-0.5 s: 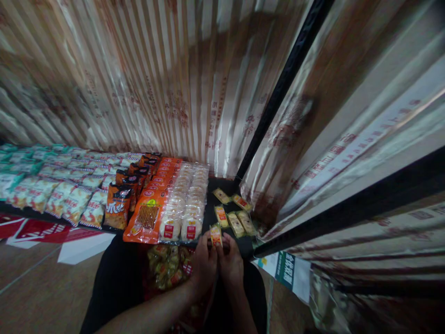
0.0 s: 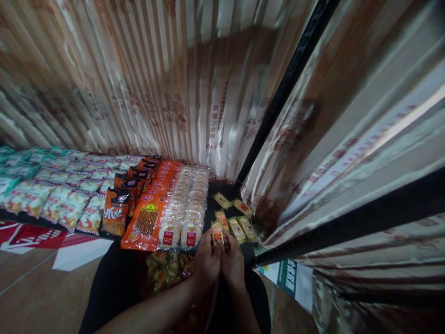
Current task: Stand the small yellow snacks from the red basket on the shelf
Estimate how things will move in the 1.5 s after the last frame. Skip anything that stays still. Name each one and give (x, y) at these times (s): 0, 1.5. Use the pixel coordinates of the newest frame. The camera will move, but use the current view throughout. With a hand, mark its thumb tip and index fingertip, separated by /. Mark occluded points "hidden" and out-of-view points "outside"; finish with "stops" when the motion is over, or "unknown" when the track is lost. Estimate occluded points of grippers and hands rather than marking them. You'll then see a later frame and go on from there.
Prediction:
small yellow snack packet: (217, 235) (220, 208)
left hand: (217, 244)/(214, 229) (221, 212)/(219, 206)
right hand: (221, 239)/(222, 231) (223, 212)/(223, 212)

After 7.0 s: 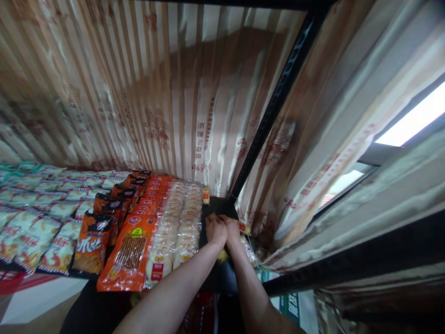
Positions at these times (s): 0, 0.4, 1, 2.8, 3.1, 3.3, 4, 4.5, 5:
small yellow snack packet: hidden hidden (214, 224) (208, 261) (205, 263) (202, 267) (204, 288) (208, 295) (207, 304)
left hand: (224, 227)/(226, 223) (217, 226)/(218, 224) (216, 228)/(218, 226) unknown
right hand: (221, 222)/(216, 220) (221, 229)/(216, 225) (221, 231)/(216, 225) (217, 271)/(211, 258) (216, 274)/(210, 262) (213, 275)/(207, 265) (216, 286)/(210, 275) (221, 290)/(218, 277) (218, 299)/(212, 274)

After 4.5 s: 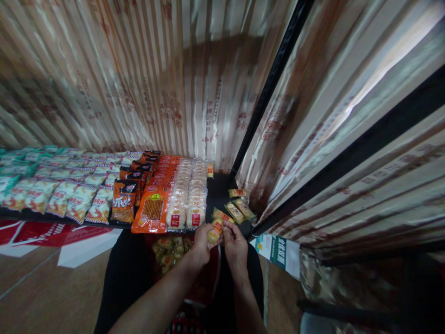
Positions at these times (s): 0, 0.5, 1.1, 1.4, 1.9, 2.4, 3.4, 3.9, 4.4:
small yellow snack packet: (216, 232) (215, 237) (218, 230) (220, 227) (224, 213) (225, 203) (225, 189) (222, 183) (222, 178)
left hand: (214, 227)/(215, 225) (217, 231)/(220, 232) (207, 218)/(216, 225) (212, 224)/(219, 226) (221, 217)/(220, 216) (223, 209)/(221, 205) (222, 195)/(223, 192) (222, 190)/(224, 186) (221, 185)/(224, 184)
right hand: (225, 227)/(222, 223) (223, 234)/(219, 221) (227, 232)/(222, 225) (229, 228)/(224, 222) (231, 216)/(229, 212) (229, 206)/(230, 208) (225, 196)/(227, 192) (225, 190)/(226, 186) (224, 186)/(224, 182)

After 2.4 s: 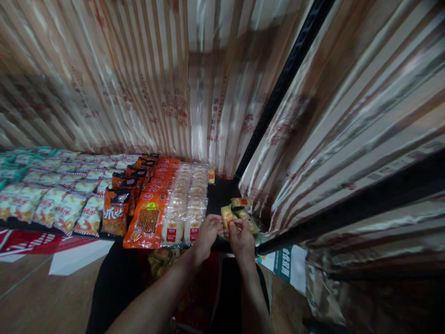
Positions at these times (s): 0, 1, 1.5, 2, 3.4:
small yellow snack packet: (227, 216) (227, 199) (224, 192) (223, 186) (223, 177)
left hand: (224, 225)/(223, 220) (224, 207)/(225, 202) (224, 200)/(226, 195) (223, 194)/(226, 192) unknown
right hand: (232, 221)/(232, 221) (227, 208)/(230, 202) (227, 200)/(229, 195) (226, 195)/(226, 190) (225, 186)/(224, 183)

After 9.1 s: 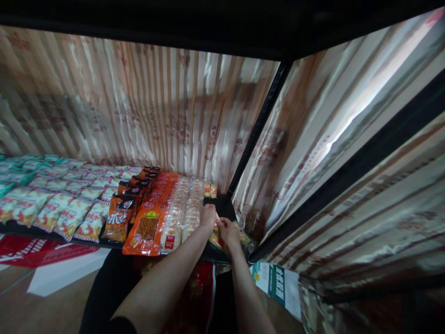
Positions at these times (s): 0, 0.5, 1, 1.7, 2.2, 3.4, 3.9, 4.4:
small yellow snack packet: (218, 220) (214, 219) (216, 217) (217, 215) (216, 213) (219, 204) (220, 200) (223, 197)
left hand: (212, 207)/(216, 208) (207, 216)/(212, 214) (213, 224)/(217, 220) (216, 222)/(219, 217) (214, 219)/(217, 215) (218, 208)/(221, 207) (220, 208)/(222, 204) (222, 204)/(224, 200)
right hand: (219, 220)/(216, 222) (217, 223)/(214, 224) (220, 221)/(218, 223) (221, 221)/(218, 219) (221, 222)/(217, 218) (222, 211)/(222, 210) (223, 208)/(222, 206) (225, 205)/(223, 204)

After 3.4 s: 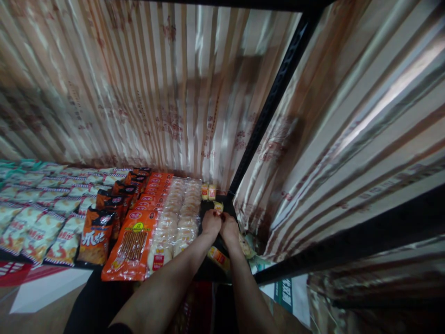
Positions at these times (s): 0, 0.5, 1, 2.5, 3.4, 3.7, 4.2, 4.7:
small yellow snack packet: (218, 209) (219, 204) (223, 200) (221, 192) stops
left hand: (216, 216)/(220, 213) (218, 214)/(222, 209) (221, 209)/(223, 204) (221, 201)/(225, 199) (220, 202)/(224, 200) (220, 204)/(225, 203) (221, 216)/(227, 213) (221, 233)/(226, 230)
right hand: (221, 218)/(221, 216) (222, 214)/(221, 211) (225, 209)/(223, 208) (223, 201)/(220, 197) (222, 204)/(220, 198) (221, 207)/(219, 199) (221, 216)/(218, 209) (222, 233)/(219, 223)

